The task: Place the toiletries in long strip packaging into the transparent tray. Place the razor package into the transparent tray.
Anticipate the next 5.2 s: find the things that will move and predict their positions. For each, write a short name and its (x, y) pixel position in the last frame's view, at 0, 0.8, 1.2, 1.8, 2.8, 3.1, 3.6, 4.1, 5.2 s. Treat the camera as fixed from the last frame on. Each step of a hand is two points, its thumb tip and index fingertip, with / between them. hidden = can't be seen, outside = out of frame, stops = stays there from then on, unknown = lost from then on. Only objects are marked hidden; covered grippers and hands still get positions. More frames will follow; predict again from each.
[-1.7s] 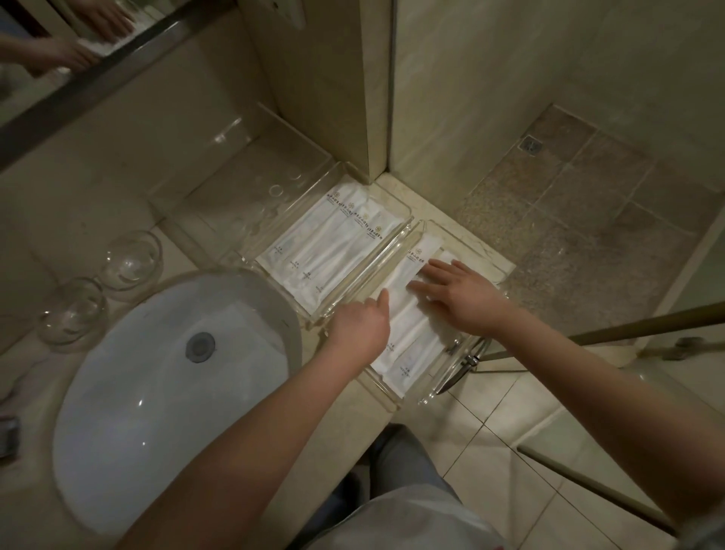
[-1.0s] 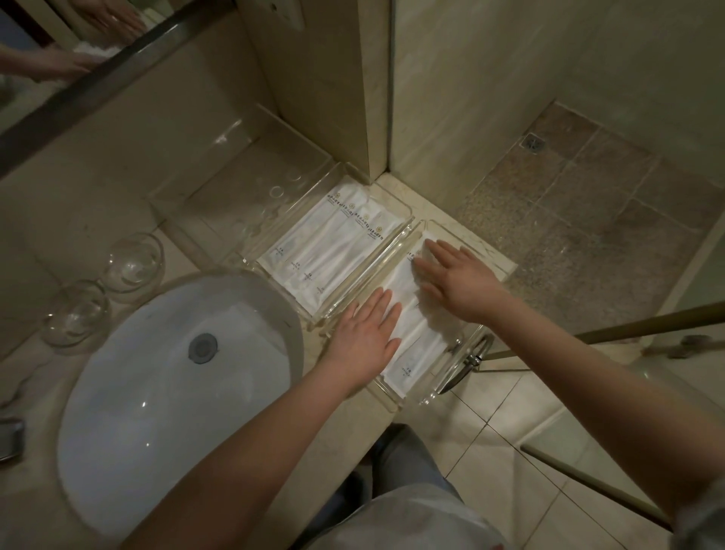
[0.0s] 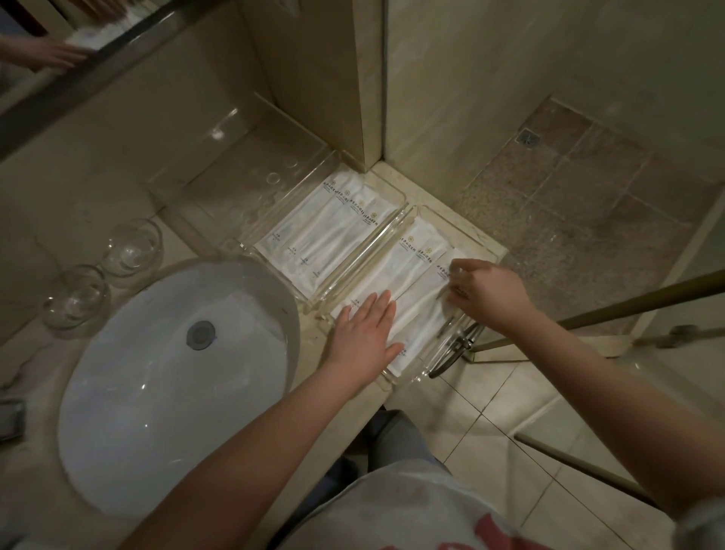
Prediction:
razor in translucent packet: hidden hidden hidden hidden outside outside outside outside (148, 305)
razor in translucent packet: hidden hidden hidden hidden outside outside outside outside (68, 392)
left hand: (402, 337)/(390, 295) (389, 334)/(379, 299) (390, 337)/(374, 301) (378, 345)/(367, 310) (239, 330)/(232, 308) (82, 463)/(76, 445) outside outside (64, 362)/(41, 391)
right hand: (458, 295)/(465, 300) (423, 289)/(417, 255) (415, 290)/(412, 260) (400, 300)/(390, 267) (292, 299)/(280, 269) (132, 419)/(124, 399) outside outside (155, 309)/(151, 307)

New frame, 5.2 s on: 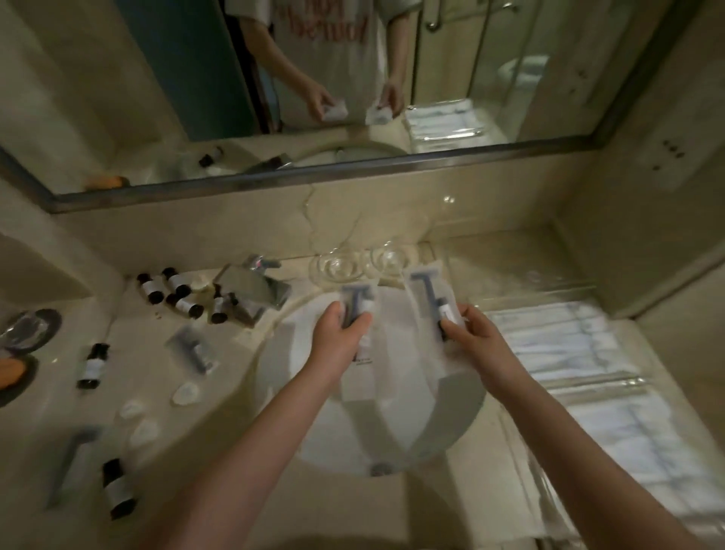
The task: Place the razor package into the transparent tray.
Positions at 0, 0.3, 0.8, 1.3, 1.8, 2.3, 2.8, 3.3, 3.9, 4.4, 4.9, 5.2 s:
razor in translucent packet: (436, 315) (511, 282) (544, 234) (557, 223) (557, 223) (557, 223) (553, 229) (551, 235) stops
razor in translucent packet: (361, 335) (433, 298) (453, 263) (473, 253) (515, 235) stops
razor in translucent packet: (72, 467) (72, 467) (72, 467) (72, 467) (72, 467) (72, 467) (72, 467) (72, 467) (72, 467) (72, 467) (77, 452) (91, 446)
left hand: (368, 314)/(350, 322) (434, 286)/(431, 282) (455, 257)/(452, 253) (474, 240)/(473, 241) (501, 225)/(501, 230) (512, 264)/(506, 242) (537, 256)/(532, 236) (523, 251)/(521, 229) (388, 314)/(378, 292) (169, 420)/(159, 402) (83, 462)/(66, 452) (86, 454)/(69, 441)
right hand: (441, 322)/(440, 319) (517, 300)/(521, 292) (551, 231)/(559, 238) (540, 237)/(550, 231) (522, 247)/(527, 250) (566, 253)/(564, 246) (559, 264)/(560, 246) (561, 262)/(570, 242) (427, 312)/(425, 293) (228, 392)/(226, 371) (180, 357)/(205, 333) (182, 356)/(195, 359)

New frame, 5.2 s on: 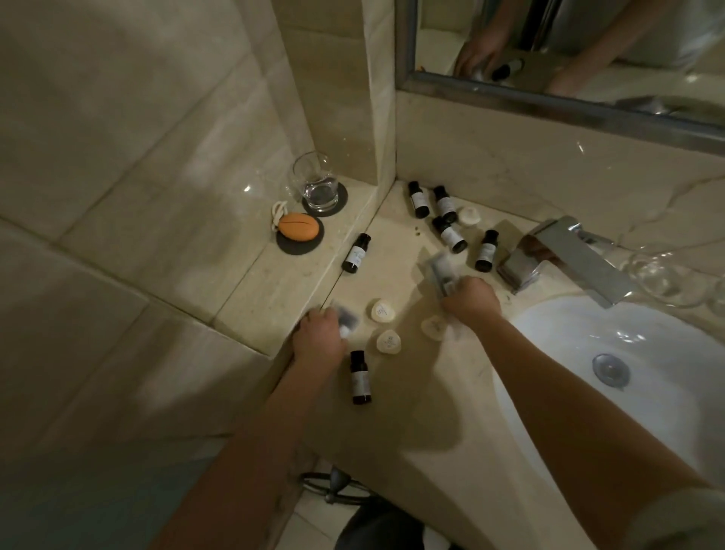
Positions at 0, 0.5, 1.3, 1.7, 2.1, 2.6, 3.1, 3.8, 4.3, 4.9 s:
razor in translucent packet: (445, 286) (466, 296) outside outside outside outside outside stops
razor in translucent packet: (339, 325) (340, 317) (696, 385) outside outside outside outside outside outside outside
left hand: (342, 333)/(330, 313) (351, 322)/(337, 305) outside outside outside outside outside outside outside outside
right hand: (444, 292)/(452, 299) (460, 304)/(460, 288) outside outside outside outside outside outside outside outside

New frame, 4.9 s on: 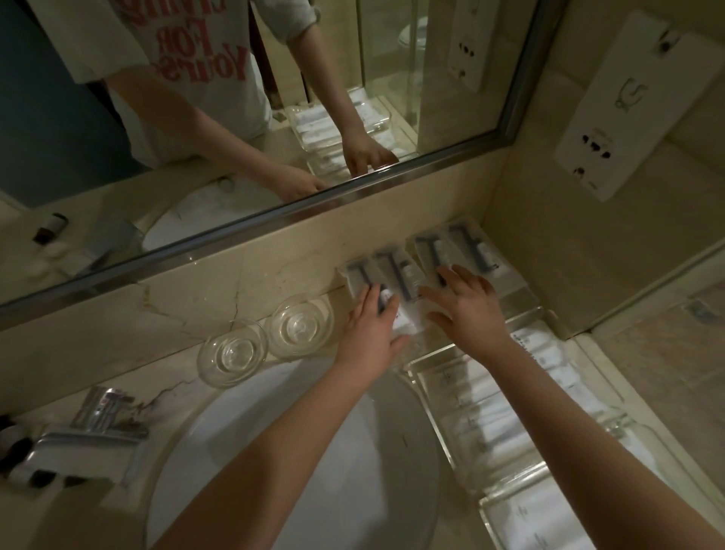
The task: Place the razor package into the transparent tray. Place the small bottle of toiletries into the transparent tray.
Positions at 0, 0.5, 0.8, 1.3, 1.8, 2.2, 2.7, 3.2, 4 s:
small dark bottle with white label: (25, 471) (25, 471) (25, 471) (25, 471) (25, 471) (25, 471) (22, 467) outside (214, 465)
small dark bottle with white label: (70, 473) (70, 473) (70, 473) (70, 473) (70, 473) (46, 464) (63, 461) (30, 503) (318, 447)
left hand: (407, 330)/(394, 290) (409, 332)/(395, 290) (403, 330)/(389, 287) (292, 408)/(284, 371) outside outside (15, 459)/(20, 470) outside (224, 451)/(213, 458)
right hand: (434, 326)/(424, 295) (428, 325)/(427, 293) (429, 316)/(430, 287) (349, 410)/(344, 380) outside (18, 519)/(26, 471) (43, 473)/(63, 444) (9, 534)/(19, 500) (294, 461)/(303, 443)

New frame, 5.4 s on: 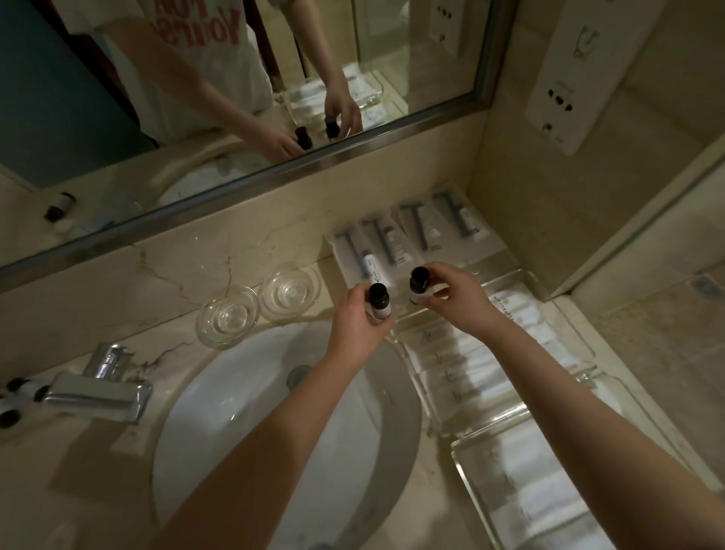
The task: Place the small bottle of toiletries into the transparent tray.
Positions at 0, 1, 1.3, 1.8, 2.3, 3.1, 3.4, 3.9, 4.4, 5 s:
small dark bottle with white label: (420, 285) (405, 293) (406, 294) (396, 294) stops
small dark bottle with white label: (29, 390) (29, 390) (29, 390) (29, 390) (29, 390) (29, 390) (29, 390) (11, 391) (24, 386) outside
left hand: (395, 311)/(378, 290) (378, 302)/(368, 271) (389, 306)/(386, 279) (384, 303)/(381, 284) (385, 304)/(377, 280) (157, 465)/(155, 441) outside outside outside outside
right hand: (417, 300)/(412, 275) (416, 288)/(406, 259) (412, 306)/(401, 274) (399, 311)/(393, 293) (399, 313)/(393, 291) (181, 447)/(174, 427) (11, 507)/(6, 480) outside/(3, 389) (4, 395)/(26, 385) outside

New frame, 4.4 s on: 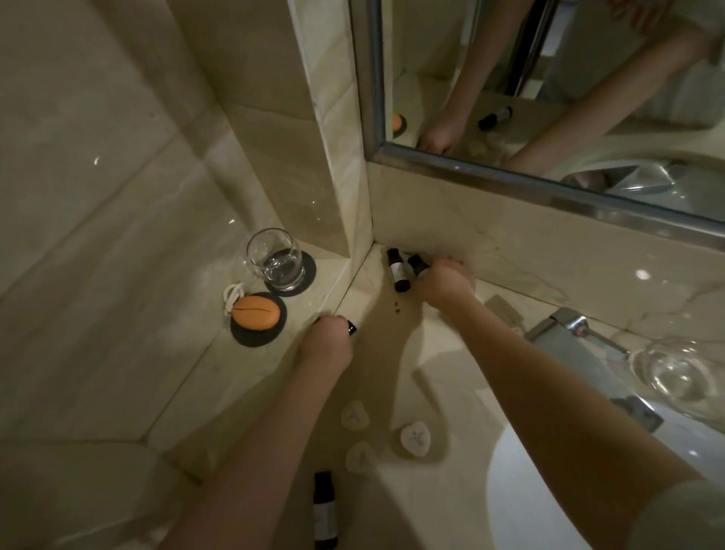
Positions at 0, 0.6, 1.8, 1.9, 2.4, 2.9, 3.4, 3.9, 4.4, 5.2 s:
small dark bottle with white label: (423, 270) (643, 428) outside outside outside stops
small dark bottle with white label: (343, 330) (502, 411) outside outside outside outside outside outside outside outside
left hand: (347, 333)/(340, 328) (514, 397)/(510, 381) outside outside outside outside outside outside outside outside
right hand: (425, 273)/(432, 273) (635, 469)/(635, 425) outside outside outside outside outside outside outside outside

